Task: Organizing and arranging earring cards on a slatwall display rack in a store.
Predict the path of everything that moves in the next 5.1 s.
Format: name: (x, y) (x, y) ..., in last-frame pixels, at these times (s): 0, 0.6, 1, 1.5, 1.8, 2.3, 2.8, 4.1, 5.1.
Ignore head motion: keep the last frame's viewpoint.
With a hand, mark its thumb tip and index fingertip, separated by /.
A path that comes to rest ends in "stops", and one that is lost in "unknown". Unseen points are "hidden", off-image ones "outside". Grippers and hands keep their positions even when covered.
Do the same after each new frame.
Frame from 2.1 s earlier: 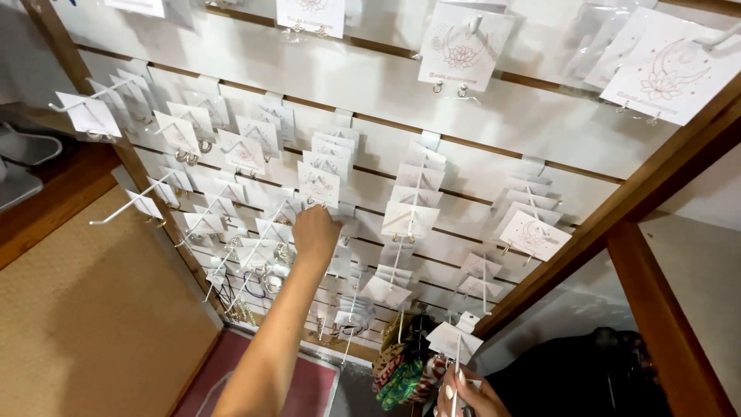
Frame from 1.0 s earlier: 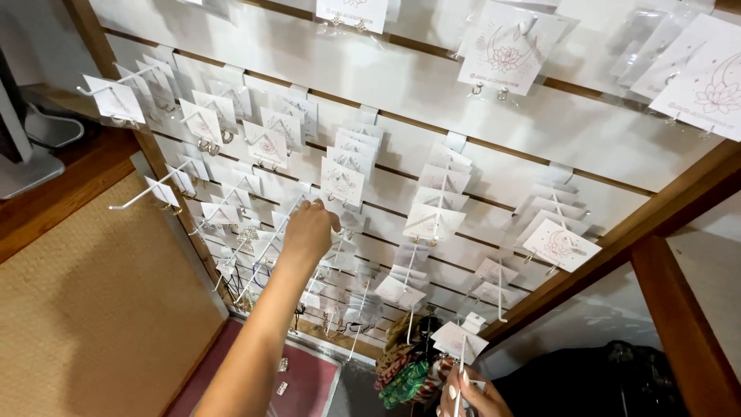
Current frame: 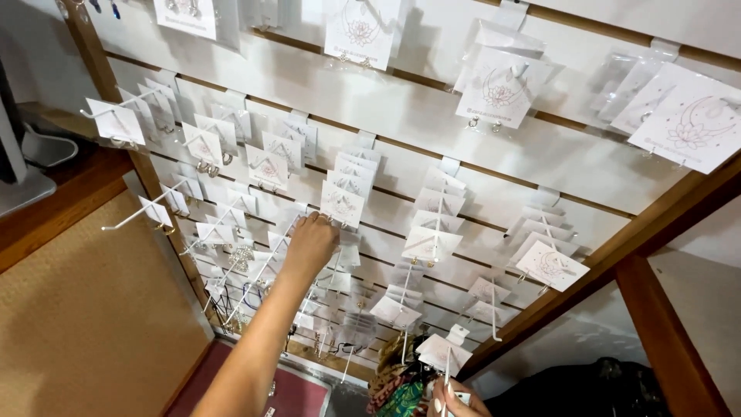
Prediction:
white peg hook with three earring cards: (445, 356) (428, 344) (435, 356) (456, 375) (460, 367) (461, 365) (459, 358) (368, 345) (315, 324)
white peg hook with thick stack of earring cards: hidden outside outside hidden hidden hidden outside (510, 391) (483, 370)
white peg hook with bagged earring cards: (399, 301) (399, 301) (399, 301) (406, 279) (409, 282) (412, 286) (402, 285) (373, 273) (373, 273)
white peg hook with two earring cards: (489, 302) (489, 302) (489, 302) (489, 302) (489, 302) (489, 302) (489, 302) (487, 302) (459, 293)
left hand: (336, 247)/(334, 239) (329, 270)/(326, 263) (333, 252)/(349, 247) (404, 279)/(408, 288) (405, 279)/(411, 288) (401, 283)/(399, 293) (390, 271)/(390, 284) (370, 320)/(372, 310) (311, 297)/(313, 290)
right hand: (443, 379)/(438, 400) (425, 371)/(418, 398) (426, 380)/(418, 404) (444, 396)/outside (447, 386)/(438, 412) (451, 388)/(442, 412) (451, 383)/(443, 406) (515, 336)/(496, 353) (470, 316)/(468, 326)

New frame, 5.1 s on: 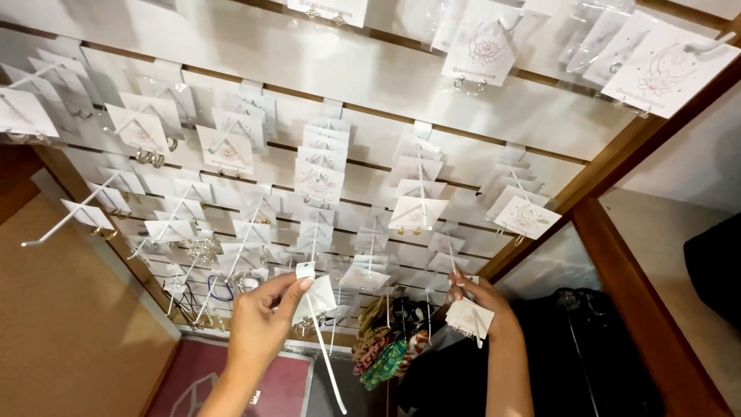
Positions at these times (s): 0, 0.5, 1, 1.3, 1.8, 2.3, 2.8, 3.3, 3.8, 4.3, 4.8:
white peg hook with three earring cards: (315, 308) (310, 305) (348, 302) (380, 311) (383, 308) (372, 308) (370, 309) (371, 308) (372, 308) (367, 303) (357, 286)
white peg hook with thick stack of earring cards: (470, 319) (451, 313) (456, 357) (425, 389) (407, 383) (396, 404) (413, 381) (408, 369) (402, 376) (410, 387) (402, 387)
white peg hook with two earring cards: (447, 254) (428, 250) stops
left hand: (307, 282)/(305, 274) (302, 283)/(299, 273) (348, 273)/(350, 270) (385, 280)/(388, 279) (389, 279)/(393, 275) (375, 261)/(382, 259) (377, 260)/(382, 258) (379, 262)/(386, 263) (381, 260)/(394, 260) (370, 246)/(381, 246) (349, 228)/(361, 225)
right hand: (453, 272)/(452, 281) (433, 272)/(431, 280) (446, 305)/(433, 311) (402, 330)/(389, 334) (394, 319)/(387, 330) (381, 341)/(379, 375) (414, 305)/(395, 297) (407, 296)/(392, 290) (388, 311)/(374, 299) (390, 323)/(372, 326) (379, 319)/(368, 323)

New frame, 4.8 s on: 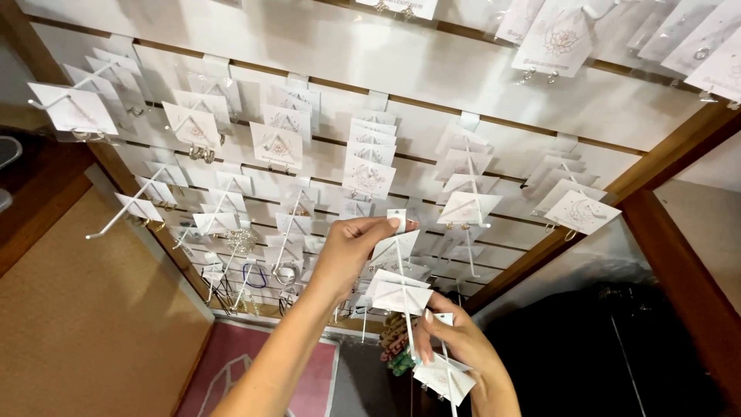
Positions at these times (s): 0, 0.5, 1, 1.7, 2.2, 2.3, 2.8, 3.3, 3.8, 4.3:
white peg hook with three earring cards: (401, 278) (379, 272) (352, 273) (268, 259) (182, 251) (171, 245) (152, 203) (258, 243) (429, 340) (501, 336)
white peg hook with thick stack of earring cards: (446, 378) (420, 371) (407, 373) (342, 367) (282, 343) (274, 343) (267, 321) (330, 355) outside outside
left hand: (395, 222)/(406, 218) (362, 217)/(372, 211) (335, 214)/(345, 209) (258, 204)/(271, 201) (225, 198)/(247, 206) (215, 190)/(237, 200) (195, 157)/(222, 160) (282, 187)/(296, 185) (437, 277)/(431, 293) (498, 285)/(501, 286)
right hand: (421, 310)/(409, 314) (395, 308)/(372, 321) (377, 309)/(367, 322) (316, 305)/(301, 316) (267, 278)/(253, 275) (258, 276)/(245, 268) (259, 252)/(248, 238) (338, 281)/(329, 263) (461, 397)/(437, 401) (540, 390)/(516, 393)

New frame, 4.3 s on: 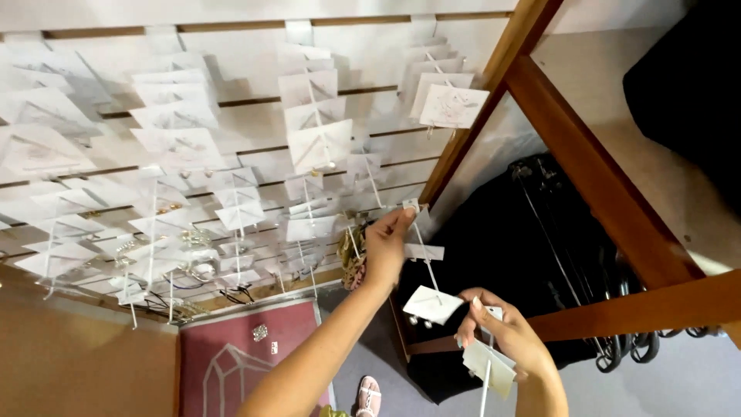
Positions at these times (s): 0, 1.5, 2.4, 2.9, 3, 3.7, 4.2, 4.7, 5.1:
white peg hook with three earring cards: (427, 262) (418, 187) (417, 163) (408, 175) stops
white peg hook with thick stack of earring cards: (489, 366) (460, 258) (454, 244) (439, 267) (436, 272) (383, 292) (306, 300) (279, 316) (266, 301)
left hand: (412, 212)/(418, 210) (398, 167)/(401, 164) (400, 165)/(400, 163) (401, 222)/(406, 220) (398, 241)/(406, 244) (389, 332)/(359, 253) (346, 322)/(298, 272) (321, 335)/(234, 288) (293, 327)/(211, 285)
right hand: (473, 299)/(455, 308) (435, 208)/(431, 221) (440, 192)/(438, 200) (430, 220)/(413, 225) (428, 228)/(412, 230) (373, 231)/(351, 245) (318, 237)/(296, 249) (270, 222)/(247, 239) (248, 208)/(227, 224)

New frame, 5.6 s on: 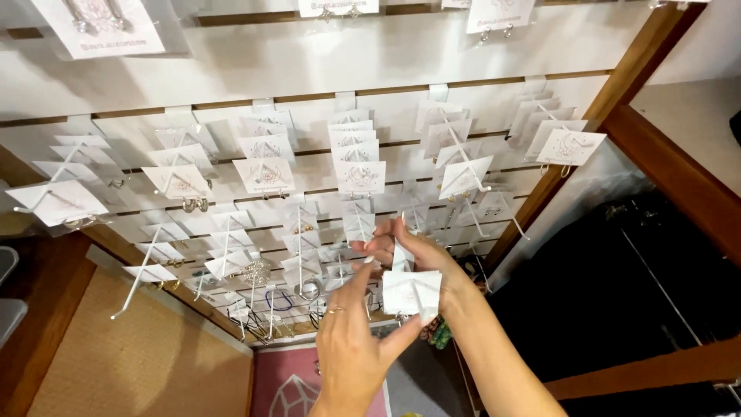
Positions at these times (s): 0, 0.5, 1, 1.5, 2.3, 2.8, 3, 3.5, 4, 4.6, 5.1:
white peg hook with thick stack of earring cards: (411, 292) (384, 301) (350, 283) (308, 294) (385, 299) (363, 297) (371, 292) (358, 291) (366, 287) (380, 296) (396, 305)
left hand: (427, 318)/(369, 269) (391, 344)/(396, 343) (332, 348)/(350, 359) (291, 365)/(305, 384) (229, 341)/(228, 336) (132, 309)/(119, 301) (131, 310)/(125, 304) (137, 308)/(129, 302) (131, 312)/(124, 305) (212, 301)/(209, 300) (232, 274)/(218, 280)
right hand: (396, 221)/(378, 234) (381, 239)/(365, 250) (413, 258)/(393, 254) (392, 326)/(372, 336) (382, 313)/(387, 339) (366, 314)/(368, 334) (375, 305)/(371, 327) (364, 298)/(356, 326) (369, 302)/(364, 326) (382, 310)/(377, 338) (396, 321)/(390, 344)

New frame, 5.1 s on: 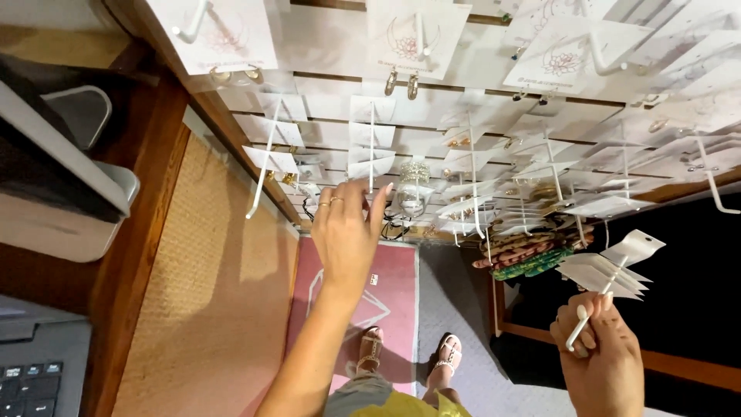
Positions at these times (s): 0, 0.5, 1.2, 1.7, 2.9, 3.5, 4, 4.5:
white peg hook with thick stack of earring cards: (603, 276) (605, 276) (610, 270) (618, 276) (619, 256) (627, 253) (623, 257) (628, 264)
white peg hook with three earring cards: (372, 139) (371, 141) (351, 140) stops
long white peg hook with gold earring cards: (471, 166) (471, 166) (471, 166) (471, 166) (473, 165) (476, 160) (435, 163) (431, 162)
left hand: (389, 188)/(363, 189) (376, 169)/(375, 186) (361, 178)/(352, 199) (508, 244)/(459, 222) (473, 208)/(474, 234) (479, 202)/(483, 235) (443, 206)/(445, 234) (487, 253)/(457, 272)
right hand: (595, 294)/(588, 321) (599, 291)/(584, 315) (606, 287)/(585, 305) (607, 293)/(584, 316) (614, 277)/(602, 307) (621, 275)/(612, 307) (618, 275)/(609, 311) (622, 284)/(614, 318)

